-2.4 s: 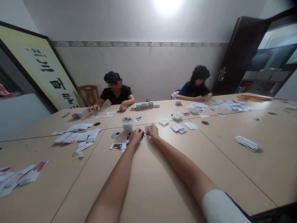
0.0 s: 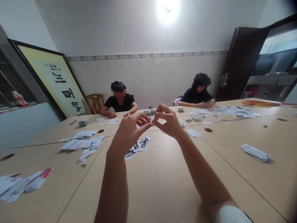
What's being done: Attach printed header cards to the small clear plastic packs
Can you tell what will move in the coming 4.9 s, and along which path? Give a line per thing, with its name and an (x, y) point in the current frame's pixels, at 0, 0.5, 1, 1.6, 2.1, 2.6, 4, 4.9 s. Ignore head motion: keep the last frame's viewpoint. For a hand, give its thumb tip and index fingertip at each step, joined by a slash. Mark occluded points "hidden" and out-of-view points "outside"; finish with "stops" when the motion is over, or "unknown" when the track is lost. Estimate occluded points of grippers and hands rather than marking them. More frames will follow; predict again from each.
black printed header card with white back: (152, 123) (150, 127) (151, 126) (148, 126) (151, 123) (153, 123) (146, 122) (144, 121)
white backing paper: hidden hidden hidden hidden hidden (150, 120) (132, 111) (129, 110)
left hand: (154, 122)/(150, 124) (150, 124)/(153, 125) (150, 124)/(151, 126) (144, 119)/(147, 121) (145, 119)/(150, 120) (146, 117)/(150, 117) (127, 106)/(126, 101) (119, 107)/(119, 101)
right hand: (152, 119)/(154, 125) (151, 122)/(153, 127) (152, 123)/(153, 127) (157, 123)/(156, 126) (151, 117)/(156, 118) (154, 117)/(159, 120) (152, 119)/(159, 122) (149, 119)/(156, 121)

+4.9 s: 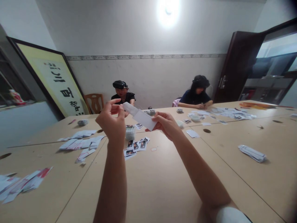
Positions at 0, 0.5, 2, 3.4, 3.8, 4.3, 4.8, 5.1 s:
black printed header card with white back: (145, 120) (144, 122) (158, 115) (165, 115) (164, 113) (171, 112) (194, 105) (196, 103)
white backing paper: (130, 109) (112, 107) (153, 113) hidden hidden hidden hidden hidden
left hand: (121, 106)/(121, 100) (108, 105)/(107, 101) (154, 112)/(152, 107) (163, 116)/(161, 110) (163, 116)/(159, 108) (164, 111)/(161, 110) (168, 127)/(166, 124) (166, 128)/(163, 126)
right hand: (150, 119)/(157, 121) (147, 119)/(153, 122) (161, 110)/(158, 117) (164, 116)/(166, 107) (164, 114)/(166, 111) (172, 110)/(171, 107) (191, 103)/(192, 99) (192, 103)/(194, 93)

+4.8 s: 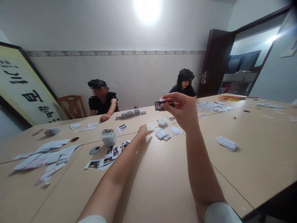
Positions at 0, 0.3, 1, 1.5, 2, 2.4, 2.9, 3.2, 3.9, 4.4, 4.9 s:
black printed header card with white back: (164, 106) (165, 104) (156, 109) (146, 96) (130, 92) (124, 93) (131, 96) (133, 97) (133, 97) (122, 100) (118, 95)
small clear plastic pack with yellow pieces: (150, 128) (150, 128) (137, 109) (93, 111) (93, 116) (92, 116) (102, 113) (108, 112) (111, 112) (103, 114) (101, 117)
left hand: (151, 128)/(149, 125) (150, 129)/(147, 127) (137, 109)/(144, 110) (99, 108)/(121, 107) (110, 114)/(123, 105) (119, 121)/(121, 107) (118, 116)/(121, 112) (118, 115)/(124, 117) (117, 114)/(121, 116) (113, 114)/(113, 109) (88, 108)/(96, 107)
right hand: (160, 105)/(162, 100) (161, 105)/(163, 94) (153, 108)/(155, 107) (146, 95)/(149, 93) (122, 108)/(132, 87) (119, 113)/(127, 87) (120, 109)/(135, 91) (120, 107)/(135, 90) (119, 108)/(136, 92) (119, 107)/(125, 95) (131, 107)/(122, 93)

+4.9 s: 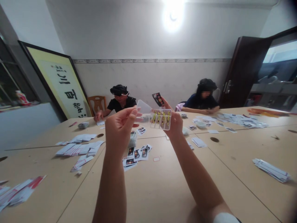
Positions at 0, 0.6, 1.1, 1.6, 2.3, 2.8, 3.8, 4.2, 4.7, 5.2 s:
black printed header card with white back: (158, 99) (158, 99) (158, 99) (158, 100) (165, 99) (163, 107) (167, 103) (167, 103) (158, 100) (171, 108)
small clear plastic pack with yellow pieces: (160, 119) (156, 120) (157, 120) (156, 121) (156, 115) (155, 115) (155, 115) (156, 115) (154, 121) (157, 119)
left hand: (138, 109)/(140, 108) (138, 115)/(153, 113) (148, 116)/(158, 116) (148, 116)/(159, 116) (162, 119)/(161, 106) (155, 117)/(157, 110) (157, 118)/(159, 108) (158, 118)/(159, 109) (157, 117)/(157, 112) (161, 117)/(152, 109)
right hand: (170, 111)/(161, 97) (165, 113)/(162, 97) (164, 114)/(162, 98) (162, 115)/(161, 97) (162, 110)/(167, 95) (158, 111)/(165, 105) (157, 111)/(169, 100) (158, 110)/(168, 100) (158, 115)/(159, 97) (171, 106)/(171, 105)

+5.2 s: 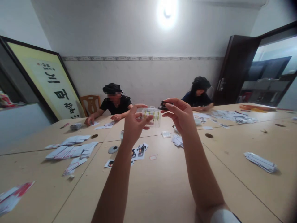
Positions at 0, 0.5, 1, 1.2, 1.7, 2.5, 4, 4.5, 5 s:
black printed header card with white back: (165, 106) (166, 112) (164, 113) (163, 113) (161, 116) (164, 117) stops
small clear plastic pack with yellow pieces: (151, 117) (154, 116) (153, 115) (154, 117) (155, 119) (158, 121) stops
left hand: (156, 115)/(147, 107) (159, 115)/(150, 109) (156, 114)/(149, 107) (156, 113)/(150, 109) (153, 112)/(150, 109) (153, 112)/(153, 109) (158, 113)/(153, 111) stops
right hand: (165, 104)/(165, 102) (159, 109)/(164, 110) (157, 109)/(161, 111) (157, 110)/(160, 110) (157, 112)/(158, 113) (159, 113)/(162, 114) (161, 114)/(163, 114) stops

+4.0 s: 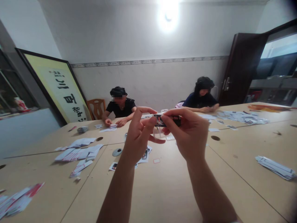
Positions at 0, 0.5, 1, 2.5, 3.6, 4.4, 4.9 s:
left hand: (159, 117)/(155, 114) (159, 117)/(155, 115) (158, 118)/(155, 115) (159, 120)/(154, 118) (161, 126)/(154, 117) (163, 125)/(156, 118) (162, 124)/(156, 117)

